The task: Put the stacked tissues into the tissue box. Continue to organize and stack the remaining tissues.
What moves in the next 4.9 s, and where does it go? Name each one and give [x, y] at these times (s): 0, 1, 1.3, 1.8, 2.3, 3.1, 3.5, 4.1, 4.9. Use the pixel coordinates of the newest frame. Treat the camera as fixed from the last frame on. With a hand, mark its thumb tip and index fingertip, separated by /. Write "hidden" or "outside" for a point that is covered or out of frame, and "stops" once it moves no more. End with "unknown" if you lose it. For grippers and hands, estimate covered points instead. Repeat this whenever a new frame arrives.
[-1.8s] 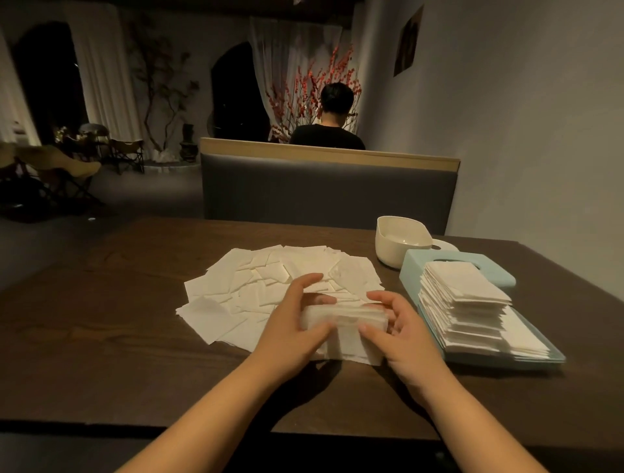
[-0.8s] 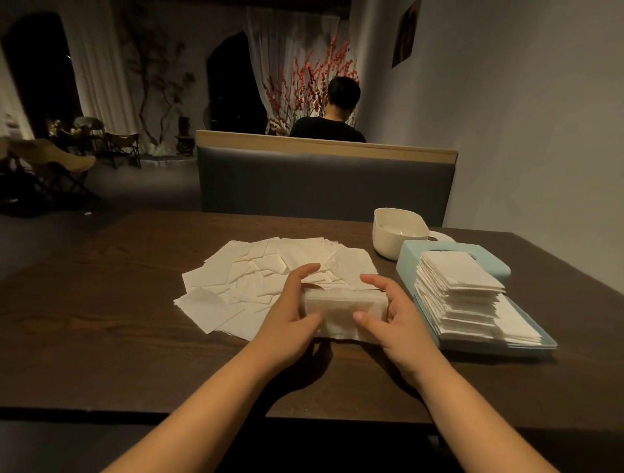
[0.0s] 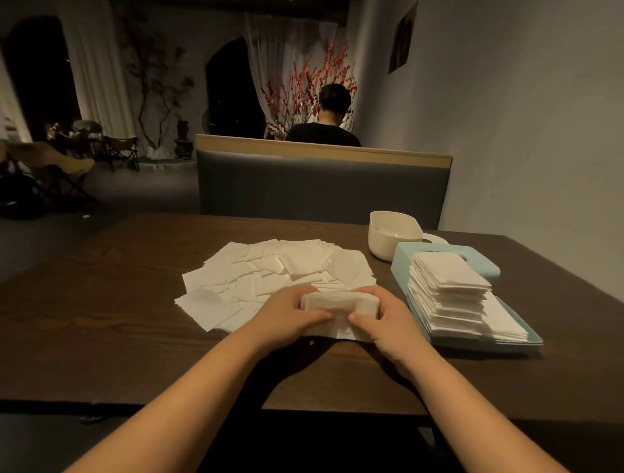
stack of white folded tissues: [339, 312] [536, 244] [498, 291] [500, 313] [500, 313] [500, 313] hidden hidden hidden
left hand: [334, 311]/[333, 303] [433, 191]/[431, 201] [407, 227]/[408, 231] [405, 235]/[410, 238] [375, 216]/[378, 218] [269, 250]/[276, 247] [275, 256]/[283, 254] [275, 258]/[283, 256] [277, 261]/[286, 259]
right hand: [348, 315]/[348, 293] [534, 237]/[532, 235] [494, 284]/[497, 288] [511, 258]/[506, 266] [380, 220]/[377, 218] [319, 289]/[317, 249] [334, 272]/[325, 256] [310, 288]/[312, 252] [328, 263]/[319, 248]

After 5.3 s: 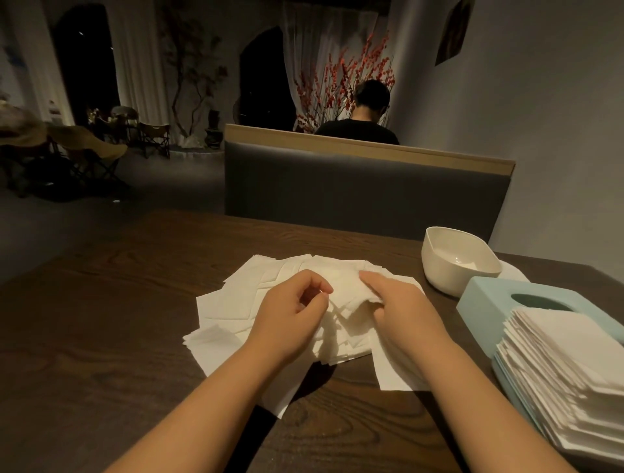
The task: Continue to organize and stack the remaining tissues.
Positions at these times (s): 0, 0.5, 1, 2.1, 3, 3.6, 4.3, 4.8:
bunch of white folded tissues: [350, 297] [361, 301] [367, 323] [373, 366] [359, 330] [358, 335] [335, 323] [331, 305]
left hand: [320, 293]/[334, 294] [293, 255]/[321, 265] [324, 281]/[329, 292] [348, 319]/[342, 302] [324, 271]/[344, 282] [295, 267]/[308, 273] [329, 315]/[334, 312] [321, 294]/[334, 288]
right hand: [380, 296]/[361, 265] [369, 292]/[363, 284] [375, 314]/[369, 293] [367, 347]/[350, 325] [363, 311]/[360, 284] [366, 322]/[362, 306] [378, 285]/[372, 297] [369, 278]/[367, 306]

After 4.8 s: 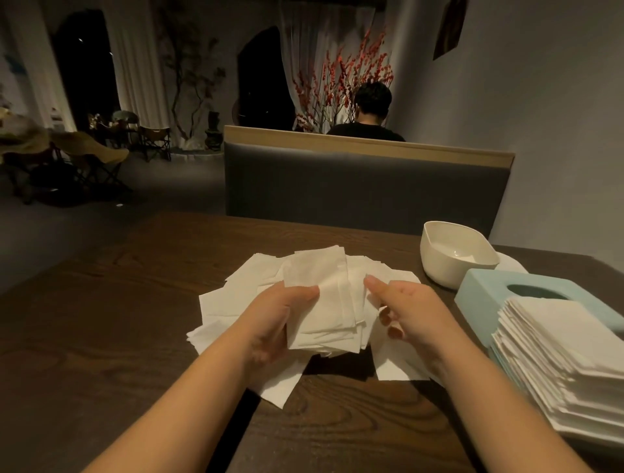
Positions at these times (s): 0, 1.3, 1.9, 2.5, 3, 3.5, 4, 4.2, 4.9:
bunch of white folded tissues: [329, 302] [335, 305] [324, 291] [393, 358] [419, 394] [430, 399] [422, 400] [423, 405] [419, 403]
left hand: [319, 292]/[331, 285] [339, 294]/[349, 284] [326, 271]/[325, 263] [368, 356]/[367, 312] [398, 397]/[389, 317] [412, 410]/[406, 312] [387, 395]/[399, 322] [386, 395]/[403, 322] [372, 378]/[393, 365]
right hand: [365, 275]/[364, 302] [381, 253]/[362, 264] [334, 297]/[332, 299] [411, 359]/[408, 338] [414, 394]/[423, 348] [413, 390]/[427, 324] [413, 399]/[421, 329] [412, 401]/[430, 326] [418, 390]/[424, 377]

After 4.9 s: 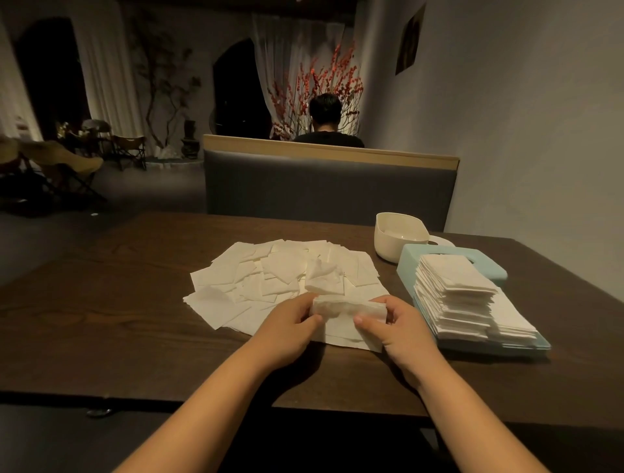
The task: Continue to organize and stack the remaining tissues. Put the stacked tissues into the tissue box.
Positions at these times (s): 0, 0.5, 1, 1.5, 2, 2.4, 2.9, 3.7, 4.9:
bunch of white folded tissues: [349, 320] [344, 319] [347, 321] [343, 320] [346, 303] [404, 243] [529, 233] [509, 304] hidden
left hand: [321, 313]/[337, 304] [303, 315]/[323, 291] [312, 315]/[315, 315] [326, 320]/[316, 281] [326, 287]/[331, 284] [392, 218]/[382, 211] [442, 198]/[433, 205] [422, 227]/[424, 231] [257, 248]/[262, 250]
right hand: [354, 319]/[359, 311] [356, 319]/[356, 305] [357, 317]/[357, 303] [355, 319]/[355, 305] [357, 297]/[354, 283] [401, 227]/[400, 236] [529, 218]/[522, 224] [505, 235]/[500, 235] [310, 290]/[311, 253]

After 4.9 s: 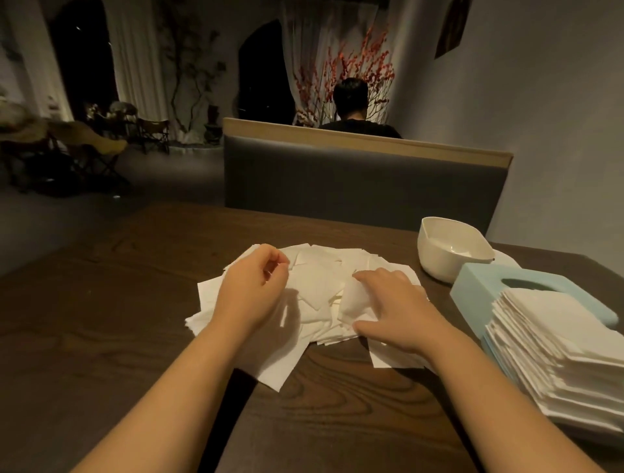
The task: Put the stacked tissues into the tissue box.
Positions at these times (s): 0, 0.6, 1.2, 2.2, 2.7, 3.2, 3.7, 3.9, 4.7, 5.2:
bunch of white folded tissues: [359, 297] [359, 296] [266, 263] [277, 274] [336, 298] [343, 309] [337, 307] [336, 303] [332, 292] [328, 309]
left hand: [282, 261]/[288, 263] [336, 267]/[346, 295] [256, 259]/[256, 257] [244, 255]/[253, 253] [306, 267]/[317, 271] [307, 254]/[321, 271] [282, 255]/[294, 260] [283, 255]/[291, 257] [297, 246]/[324, 268] [335, 293]/[334, 283]
right hand: [347, 319]/[348, 268] [356, 295]/[348, 269] [330, 321]/[317, 275] [312, 289]/[293, 278] [334, 276]/[329, 275] [336, 286]/[334, 283] [336, 281]/[331, 273] [337, 276]/[333, 270] [329, 255]/[338, 240] [396, 214]/[387, 216]

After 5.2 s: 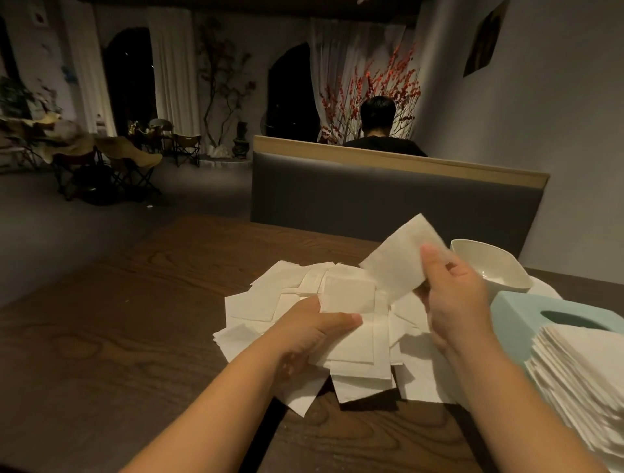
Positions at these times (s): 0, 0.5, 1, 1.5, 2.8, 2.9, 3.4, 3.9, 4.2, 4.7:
bunch of white folded tissues: [354, 334] [351, 328] [320, 298] [319, 292] [427, 404] [432, 406] [443, 387] [434, 396] [435, 401] [407, 363]
left hand: [362, 318]/[360, 307] [340, 274]/[365, 301] [306, 283]/[312, 286] [290, 276]/[319, 281] [413, 400]/[407, 327] [410, 392]/[417, 322] [395, 377]/[416, 318] [422, 387]/[400, 307] [409, 391]/[422, 337] [388, 352]/[385, 317]
right hand: [428, 241]/[418, 242] [350, 288]/[359, 300] [354, 309]/[369, 325] [356, 271]/[355, 281] [431, 401]/[442, 353] [438, 393]/[448, 355] [453, 398]/[459, 365] [436, 393]/[442, 351] [455, 366]/[447, 364] [448, 302]/[443, 305]

